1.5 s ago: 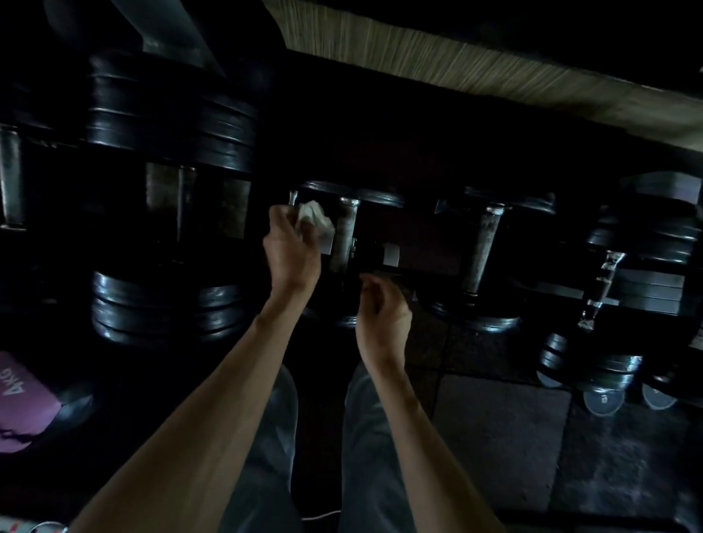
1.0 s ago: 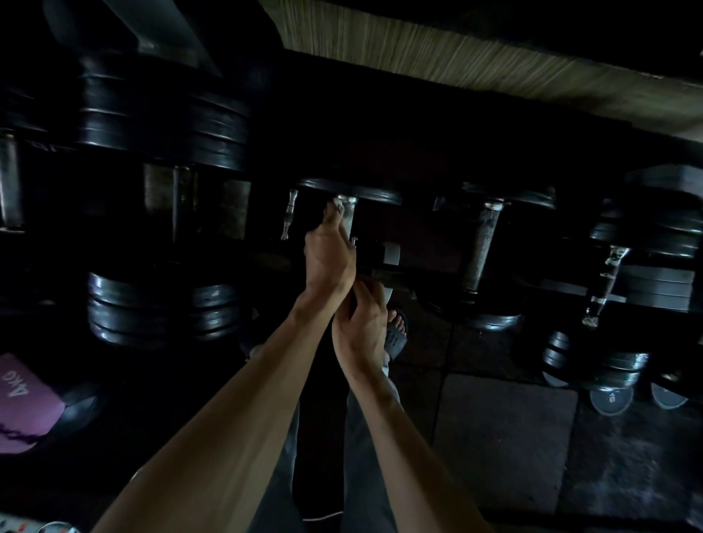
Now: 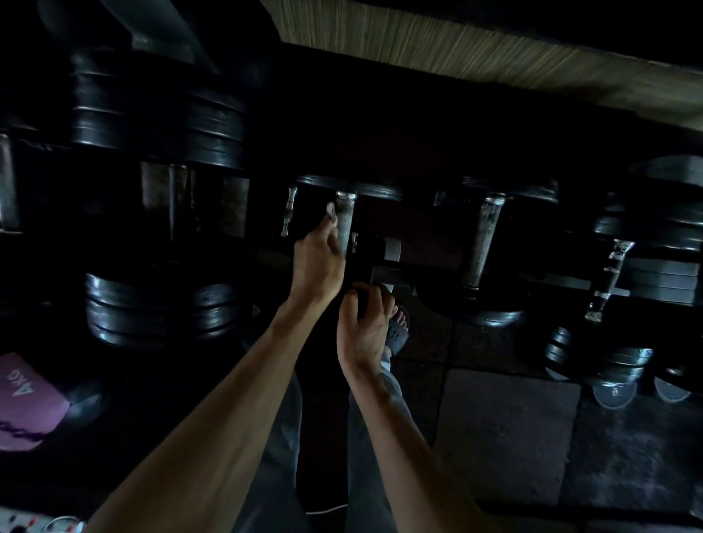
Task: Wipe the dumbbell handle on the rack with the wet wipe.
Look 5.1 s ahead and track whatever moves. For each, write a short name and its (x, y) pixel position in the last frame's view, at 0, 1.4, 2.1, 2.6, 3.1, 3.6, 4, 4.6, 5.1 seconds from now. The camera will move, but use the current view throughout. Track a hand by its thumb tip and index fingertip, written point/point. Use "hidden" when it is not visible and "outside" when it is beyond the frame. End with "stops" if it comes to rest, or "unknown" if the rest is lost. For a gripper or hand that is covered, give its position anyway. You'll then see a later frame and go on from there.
white wet wipe: (331, 212) (327, 233) (323, 251) (323, 263) (337, 280) (426, 308) (460, 306) (508, 288) (498, 262)
left hand: (332, 226)/(341, 235) (326, 253)/(330, 248) (321, 265)/(330, 264) (315, 277)/(327, 269) (328, 278)/(333, 269) (407, 298)/(409, 297) (460, 297)/(456, 295) (507, 283)/(500, 273) (471, 279)/(452, 265)
right hand: (352, 294)/(346, 284) (350, 292)/(345, 288) (349, 293)/(347, 291) (351, 297)/(348, 292) (353, 291)/(367, 261) (447, 308)/(449, 276) (481, 302)/(487, 275) (516, 289)/(513, 282) (497, 254)/(490, 267)

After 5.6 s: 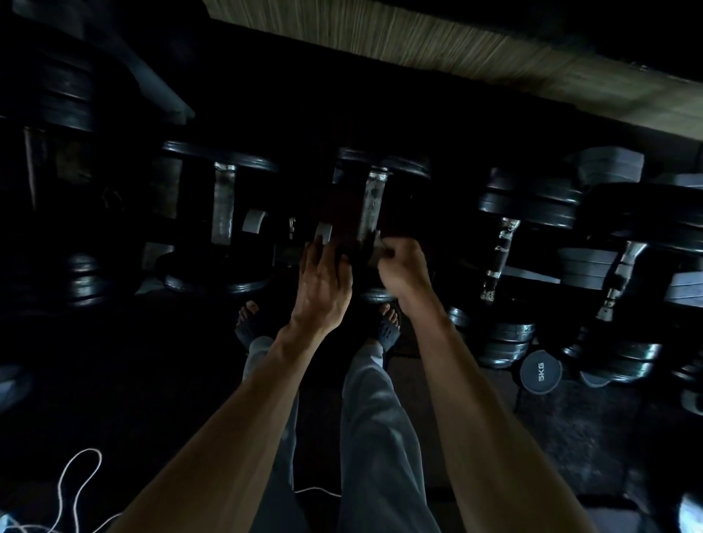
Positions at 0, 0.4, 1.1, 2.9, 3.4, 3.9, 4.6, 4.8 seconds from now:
white wet wipe: (378, 247) (378, 243) (378, 238) hidden (389, 192) (377, 238) (366, 256) (371, 262)
left hand: (337, 265)/(342, 256) (337, 271)/(342, 263) (336, 281)/(342, 267) unknown

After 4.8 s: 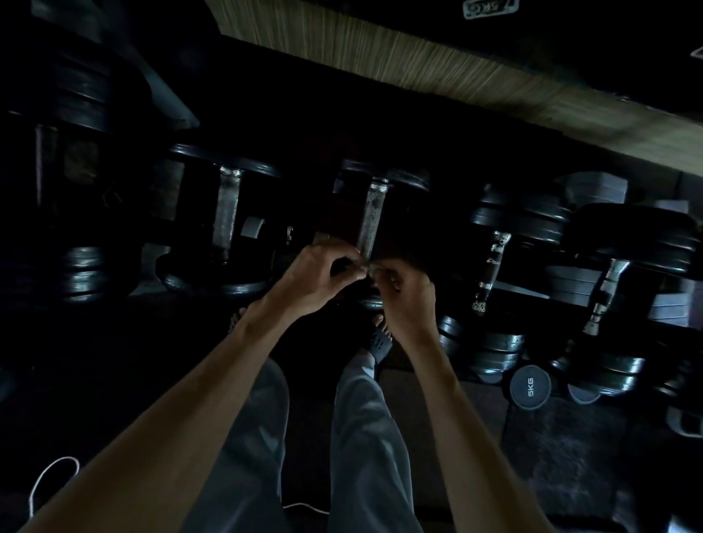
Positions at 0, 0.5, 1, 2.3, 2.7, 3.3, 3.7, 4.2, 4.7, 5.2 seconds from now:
white wet wipe: (368, 268) (360, 213) (368, 202) (365, 215) (361, 222) (358, 244) (362, 246) (363, 250) (369, 250) (355, 240)
left hand: (362, 274)/(363, 262) (357, 216)/(355, 198) (367, 204)/(366, 197) (369, 222)/(373, 222) (363, 219)/(367, 234) (355, 243)/(362, 247) (351, 238)/(347, 236) (354, 250)/(354, 244) (344, 250)/(356, 259) (343, 249)/(353, 261)
right hand: (379, 268)/(372, 266) (387, 278)/(370, 287) (391, 280)/(370, 283) (388, 283)/(367, 284) (386, 283)/(365, 286) (384, 286)/(369, 291) (382, 286)/(368, 291) (385, 284)/(366, 284) (384, 285)/(368, 280) (384, 286)/(368, 292)

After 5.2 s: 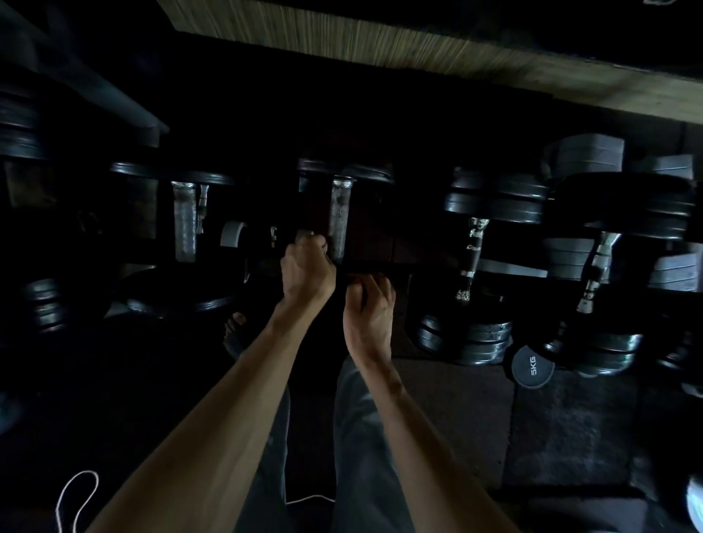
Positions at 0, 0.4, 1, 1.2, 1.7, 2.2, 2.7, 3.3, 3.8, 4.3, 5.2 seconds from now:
white wet wipe: (322, 242) (355, 268) (461, 306) (504, 293) (480, 280) (473, 285) (474, 282) (481, 268) (485, 263) (488, 249) (483, 239)
left hand: (310, 252)/(322, 264) (347, 269)/(353, 259) (433, 296)/(438, 289) (456, 296)/(461, 286) (456, 291)/(453, 284) stops
right hand: (357, 287)/(343, 293) (355, 288)/(369, 245) (475, 308)/(473, 291) (521, 297)/(507, 296) (484, 286)/(475, 292) (485, 283)/(473, 292) (485, 271)/(473, 288) (484, 260)/(475, 273) (488, 262)/(478, 281) (490, 257)/(479, 267) (482, 236)/(484, 243)

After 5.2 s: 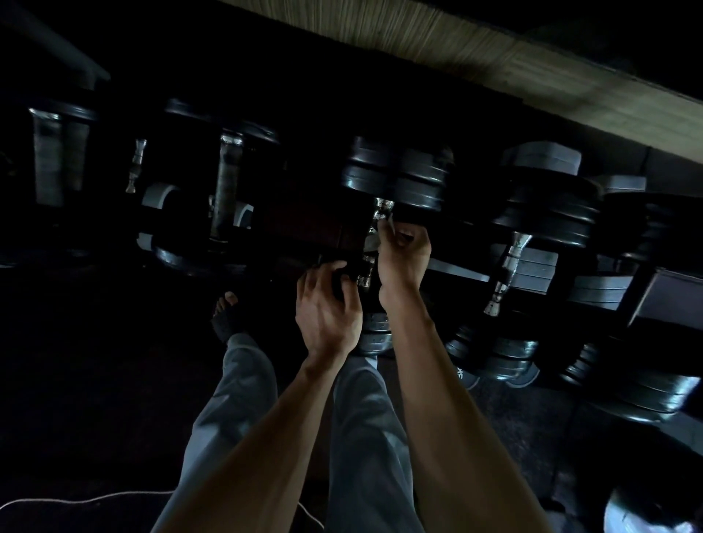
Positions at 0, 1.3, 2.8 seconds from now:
white wet wipe: (386, 222) (382, 220) (381, 263)
right hand: (383, 219)/(388, 227) (390, 219)/(379, 212) (388, 258)/(376, 269)

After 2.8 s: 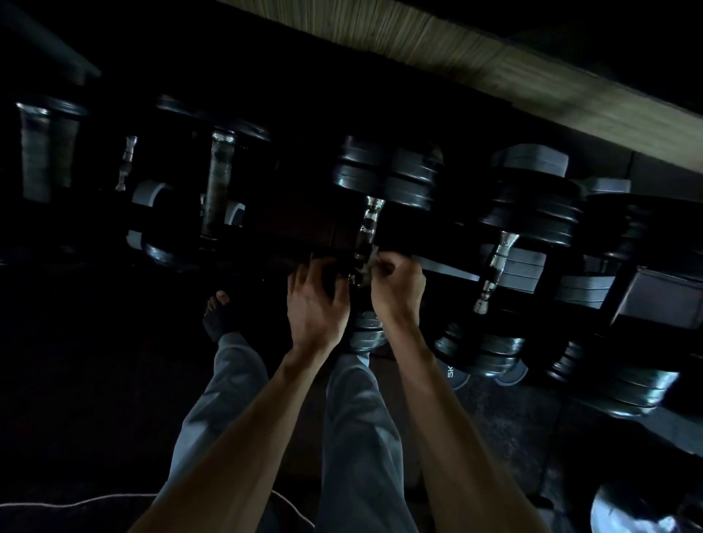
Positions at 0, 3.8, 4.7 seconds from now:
white wet wipe: (371, 262) (355, 254) (350, 266)
left hand: (341, 275)/(338, 265) (361, 259)/(361, 272) (348, 267)/(352, 282)

